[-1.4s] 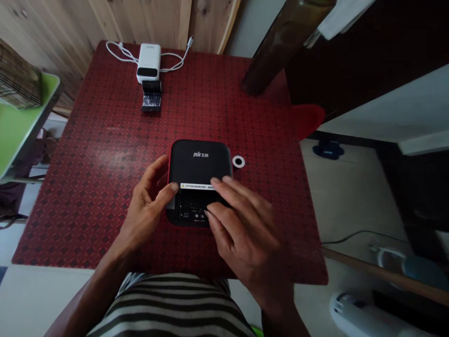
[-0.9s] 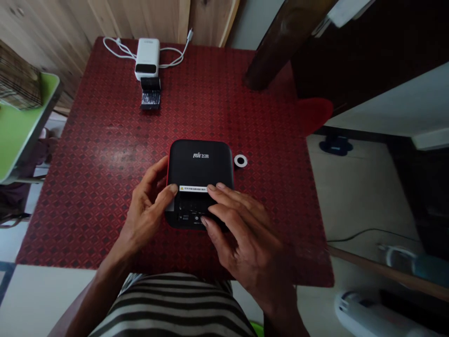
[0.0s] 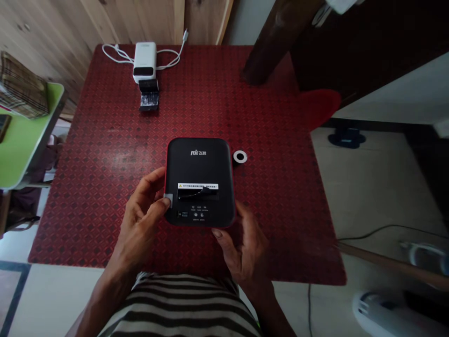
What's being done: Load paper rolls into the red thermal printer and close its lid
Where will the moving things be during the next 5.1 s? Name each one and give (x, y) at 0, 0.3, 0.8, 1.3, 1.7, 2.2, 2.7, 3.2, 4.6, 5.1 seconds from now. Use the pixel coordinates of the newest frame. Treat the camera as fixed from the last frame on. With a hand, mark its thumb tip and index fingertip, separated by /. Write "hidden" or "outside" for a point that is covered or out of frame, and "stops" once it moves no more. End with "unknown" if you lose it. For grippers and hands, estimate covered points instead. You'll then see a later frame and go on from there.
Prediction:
black paper roll with white end: hidden hidden (195, 177) (188, 171) (190, 168) (215, 186) (241, 205) stops
black paper roll with white end: (239, 157) (239, 157) (239, 157) (239, 157) (239, 157) (239, 157) (239, 157) (238, 158) (190, 172) (189, 174)
left hand: (172, 194)/(169, 169) (172, 193)/(169, 170) (164, 193)/(164, 170) (148, 191)/(166, 175) (155, 192)/(170, 176) (157, 192)/(170, 176) (157, 191)/(169, 178) (156, 192)/(169, 176) (158, 192)/(170, 177) (126, 142)/(152, 125)
right hand: (216, 226)/(226, 199) (216, 224)/(224, 199) (230, 223)/(225, 200) (197, 170)/(187, 176) (195, 171)/(187, 174) unknown

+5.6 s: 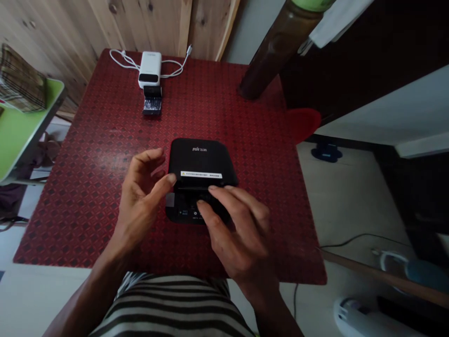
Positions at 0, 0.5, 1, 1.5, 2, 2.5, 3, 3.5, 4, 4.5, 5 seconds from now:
black paper roll with white end: (237, 206) (237, 206) (237, 206) (237, 206) (237, 206) (237, 206) (237, 206) (237, 206) (237, 206) (237, 206) (247, 205)
black paper roll with white end: hidden hidden hidden hidden (196, 177) (196, 177) (189, 172) (195, 174) (250, 155) (236, 163) (236, 163)
left hand: (176, 172)/(163, 156) (177, 184)/(173, 161) (170, 193)/(168, 172) (174, 190)/(171, 172) (173, 191)/(171, 173) (155, 190)/(166, 177) (180, 218)/(168, 174) stops
right hand: (212, 209)/(195, 206) (204, 208)/(196, 200) (238, 214)/(235, 197) (222, 220)/(226, 203) (220, 219)/(226, 202) (218, 187)/(209, 181) (196, 168)/(186, 168) (204, 177)/(196, 176) (240, 159)/(248, 151) (241, 186)/(245, 170) (242, 209)/(240, 196)

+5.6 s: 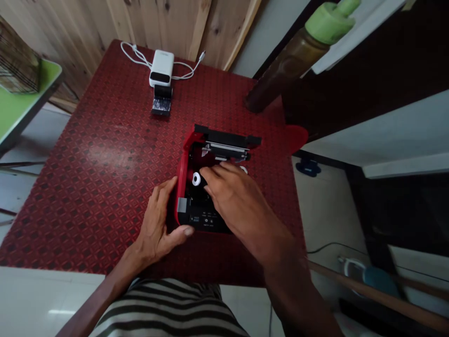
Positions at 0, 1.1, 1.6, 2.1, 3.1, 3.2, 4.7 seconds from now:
black paper roll with white end: (200, 180) hidden hidden hidden hidden hidden (218, 187)
left hand: (190, 226)/(178, 178) (195, 163)/(191, 128) (198, 174)/(181, 149) (196, 185)/(187, 160) (188, 197)/(181, 174) (188, 196)/(181, 173) (180, 202)/(179, 174)
right hand: (209, 182)/(198, 184) (207, 191)/(202, 205) (224, 219)/(210, 212) (219, 209)/(213, 208) (235, 227)/(232, 208) (234, 228)/(232, 208) (223, 190)/(213, 188)

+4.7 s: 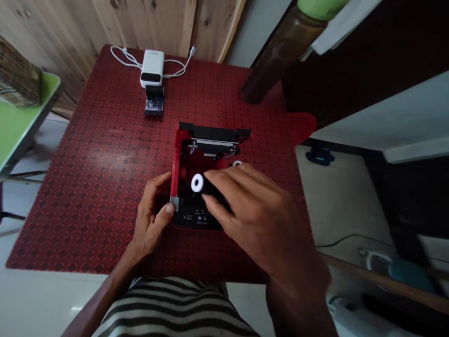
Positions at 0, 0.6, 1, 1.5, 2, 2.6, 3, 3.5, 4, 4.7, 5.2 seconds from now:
black paper roll with white end: (202, 184) (236, 206) stops
black paper roll with white end: (238, 164) (238, 164) (238, 164) (297, 192) (195, 176) (194, 175) (196, 178) (201, 181) hidden hidden hidden
left hand: (172, 202)/(172, 174) (171, 200)/(172, 173) (172, 200)/(173, 173) (173, 201)/(173, 174) (172, 201)/(173, 175) (173, 201)/(173, 175) (171, 201)/(173, 175) (173, 155)/(171, 128) (188, 181)/(168, 153) (179, 189)/(175, 168) (176, 198)/(173, 172)
right hand: (214, 187)/(204, 185) (232, 214)/(226, 200) (247, 187)/(246, 174) (270, 195)/(270, 172) (203, 178)/(193, 181) (206, 175)/(187, 176) (203, 191)/(195, 198) (218, 195)/(207, 201) (214, 208)/(209, 206) (221, 216)/(219, 198) (208, 226)/(243, 192)

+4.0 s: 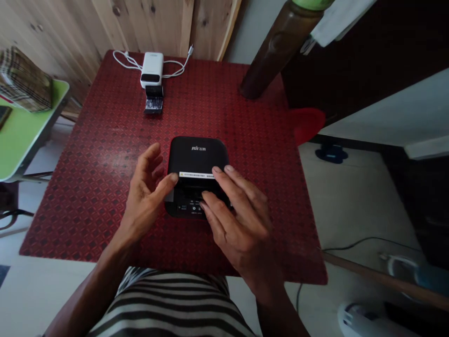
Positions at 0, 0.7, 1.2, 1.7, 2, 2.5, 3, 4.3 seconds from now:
black paper roll with white end: hidden hidden hidden hidden (192, 170) (192, 170) (188, 166) (236, 161)
left hand: (181, 172)/(164, 147) (174, 180)/(172, 162) (172, 189)/(170, 166) (170, 186)/(170, 163) (169, 187)/(170, 164) (168, 193)/(170, 165) stops
right hand: (207, 199)/(202, 196) (214, 206)/(210, 187) (202, 216)/(235, 182) (201, 216)/(237, 183) (201, 216)/(237, 184) (210, 176)/(195, 174) (193, 164)/(184, 164) (240, 184)/(245, 170)

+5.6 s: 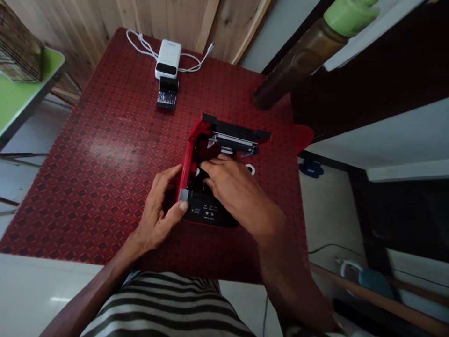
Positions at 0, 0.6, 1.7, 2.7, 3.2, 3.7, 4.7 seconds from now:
red and black thermal printer: (214, 174) (214, 174) (213, 182) (211, 183) (213, 179) (216, 176) (216, 175)
black paper roll with white end: (201, 175) (203, 170) hidden hidden (207, 179) (207, 179) (286, 206)
left hand: (187, 201)/(185, 167) (184, 191)/(183, 163) (195, 177)/(187, 155) (185, 191)/(184, 167) (185, 190)/(184, 168) (183, 196)/(185, 169) (190, 204)/(185, 169)
right hand: (210, 172)/(199, 179) (213, 187)/(191, 190) (212, 209)/(214, 209) (220, 226)/(235, 204) (219, 224)/(233, 201) (229, 188)/(218, 181) (271, 208)/(277, 194)

